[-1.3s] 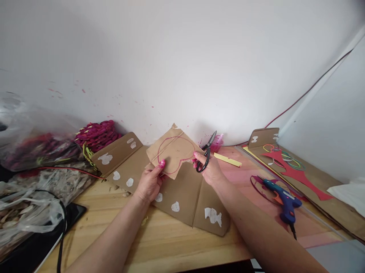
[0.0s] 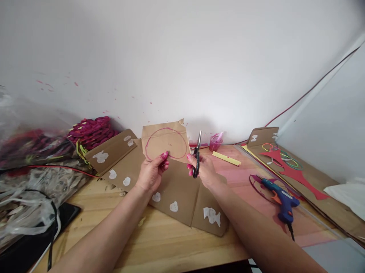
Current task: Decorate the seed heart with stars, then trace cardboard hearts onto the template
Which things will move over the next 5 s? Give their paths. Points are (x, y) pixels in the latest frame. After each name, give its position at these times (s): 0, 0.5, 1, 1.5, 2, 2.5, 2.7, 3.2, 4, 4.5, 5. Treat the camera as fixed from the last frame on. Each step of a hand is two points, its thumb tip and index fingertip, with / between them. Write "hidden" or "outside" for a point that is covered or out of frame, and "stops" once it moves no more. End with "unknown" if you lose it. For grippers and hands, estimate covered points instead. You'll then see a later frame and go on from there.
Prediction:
cardboard piece with pink heart outline: (166, 142) (155, 139) (167, 145) (177, 155) (168, 147) (173, 148) stops
black scissors: (197, 154) (188, 165) (202, 157) (211, 150) (211, 148) (193, 159) (194, 159) (197, 159) stops
left hand: (168, 153)/(166, 154) (157, 150)/(153, 149) (171, 160)/(171, 160) (168, 157)/(166, 154) (159, 151)/(155, 147) (169, 156)/(165, 152) (174, 158)/(170, 153) (176, 160)/(173, 154) (178, 162)/(175, 158) stops
right hand: (186, 154)/(190, 161) (176, 167)/(184, 173) (189, 154)/(191, 159) (198, 148)/(202, 150) (208, 141)/(202, 153) (183, 159)/(188, 166) (185, 156)/(190, 165) (186, 155)/(188, 163) (188, 153)/(193, 167) stops

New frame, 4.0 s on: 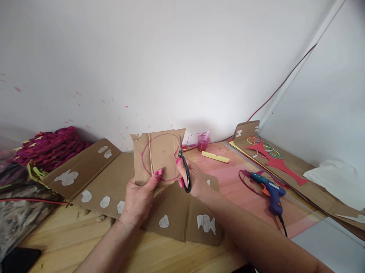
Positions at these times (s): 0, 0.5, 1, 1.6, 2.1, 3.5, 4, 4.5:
left hand: (163, 171)/(160, 166) (162, 171)/(160, 164) (160, 171)/(157, 166) (161, 172)/(160, 169) (161, 172)/(159, 168) (157, 170)/(153, 162) (150, 168)/(146, 162) (154, 176)/(162, 170)

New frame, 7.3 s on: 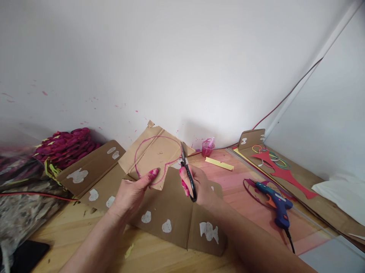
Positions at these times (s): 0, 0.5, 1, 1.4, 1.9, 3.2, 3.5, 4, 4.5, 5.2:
cardboard piece with pink heart outline: (154, 156) (154, 157) (153, 155) (152, 154) (150, 153) (148, 156) (146, 156) (142, 159) (143, 159) (140, 160)
black scissors: (188, 170) (188, 170) (187, 171) (186, 171) (185, 172) (184, 174) (182, 174) (181, 175) stops
left hand: (157, 170)/(153, 164) (157, 171)/(152, 166) (154, 171)/(148, 167) (150, 168)/(146, 168) (146, 164)/(140, 167) (148, 165)/(143, 155) (146, 164)/(141, 154) (142, 166)/(138, 158) (143, 166)/(140, 156) (139, 168)/(139, 155)
right hand: (178, 169)/(186, 182) (178, 169)/(189, 181) (177, 171)/(188, 183) (175, 173)/(188, 183) (174, 176)/(187, 185) (172, 177)/(185, 187) (171, 177)/(185, 188) (170, 181)/(182, 188) (171, 179)/(184, 187) (167, 185)/(183, 189)

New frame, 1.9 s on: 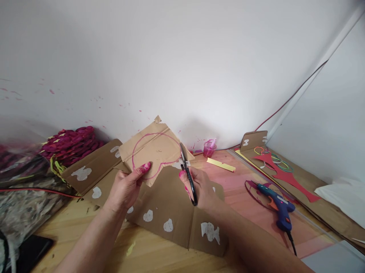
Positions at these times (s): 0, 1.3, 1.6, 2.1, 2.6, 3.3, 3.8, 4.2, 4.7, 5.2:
cardboard piece with pink heart outline: (153, 152) (151, 156) (149, 155) (146, 158) (147, 159) (143, 159) (149, 161) (148, 161) (152, 157) (146, 155)
left hand: (149, 164)/(143, 167) (152, 164)/(146, 155) (150, 163)/(144, 153) (146, 165)/(141, 157) (146, 166)/(143, 156) (143, 167)/(142, 154) (149, 171)/(148, 160) (146, 171)/(145, 160) (152, 163)/(149, 163) (146, 162)/(144, 161)
right hand: (177, 175)/(189, 186) (175, 176)/(187, 187) (174, 177)/(188, 188) (173, 181)/(185, 188) (174, 179)/(186, 187) (170, 184)/(185, 189) (174, 179)/(187, 187) (172, 180)/(184, 187) (173, 176)/(182, 186) (173, 179)/(179, 182)

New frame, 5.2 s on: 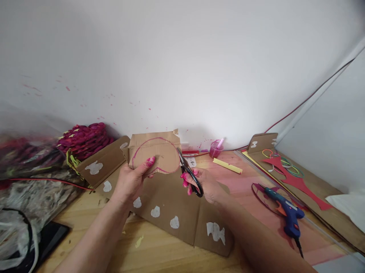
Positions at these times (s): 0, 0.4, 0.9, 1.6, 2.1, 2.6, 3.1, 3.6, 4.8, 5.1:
cardboard piece with pink heart outline: (155, 153) (154, 153) (157, 154) (155, 153) (160, 157) (161, 157) stops
left hand: (156, 160)/(153, 159) (157, 160)/(152, 158) (158, 161)/(154, 160) (156, 160)/(153, 158) (160, 163)/(158, 163) (163, 163)/(159, 162) (161, 163)/(159, 162) (161, 163)/(159, 162) (160, 164)/(157, 164) (163, 166)/(159, 166)
right hand: (181, 178)/(186, 181) (184, 172)/(185, 163) (183, 177)/(187, 166) (179, 179)/(189, 184) (181, 175)/(188, 185) (182, 173)/(190, 186) stops

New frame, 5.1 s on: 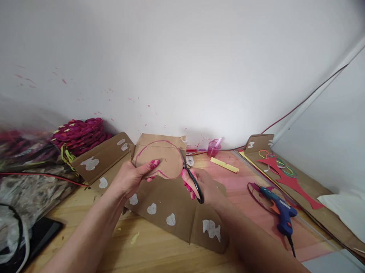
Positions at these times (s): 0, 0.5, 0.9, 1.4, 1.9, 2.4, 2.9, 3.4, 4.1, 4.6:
black scissors: (190, 174) (191, 173) (190, 173) (189, 174) (183, 177) (188, 175) stops
left hand: (161, 163)/(157, 163) (161, 163)/(158, 164) (161, 163)/(157, 162) (152, 154)/(150, 156) (159, 159)/(151, 151) (166, 162)/(156, 149) (167, 163)/(157, 149) stops
right hand: (179, 174)/(190, 185) (181, 175)/(192, 186) (180, 175)/(192, 186) (179, 174)/(193, 184) (173, 180)/(186, 188) (176, 176)/(188, 187) stops

